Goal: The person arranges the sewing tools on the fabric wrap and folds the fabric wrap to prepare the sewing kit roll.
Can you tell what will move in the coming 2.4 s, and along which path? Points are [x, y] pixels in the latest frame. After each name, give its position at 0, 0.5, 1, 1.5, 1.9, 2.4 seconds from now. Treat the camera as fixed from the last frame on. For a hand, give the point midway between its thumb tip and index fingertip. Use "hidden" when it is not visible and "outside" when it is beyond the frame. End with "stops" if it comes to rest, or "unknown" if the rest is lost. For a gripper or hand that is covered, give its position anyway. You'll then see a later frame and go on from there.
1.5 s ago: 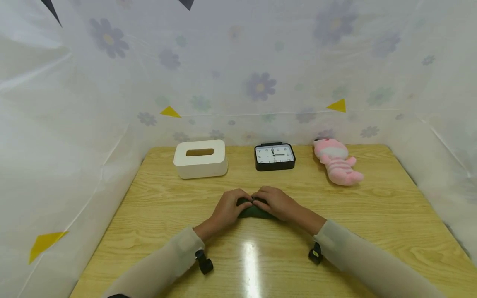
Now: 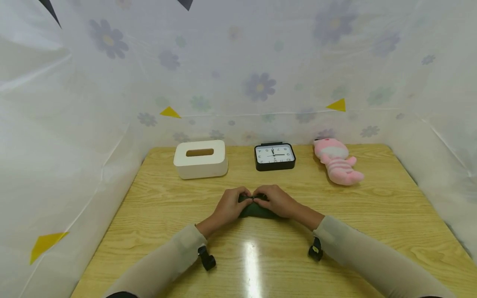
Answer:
right hand: [254, 199] [255, 197] [255, 197] [254, 196] [255, 197] [263, 202]

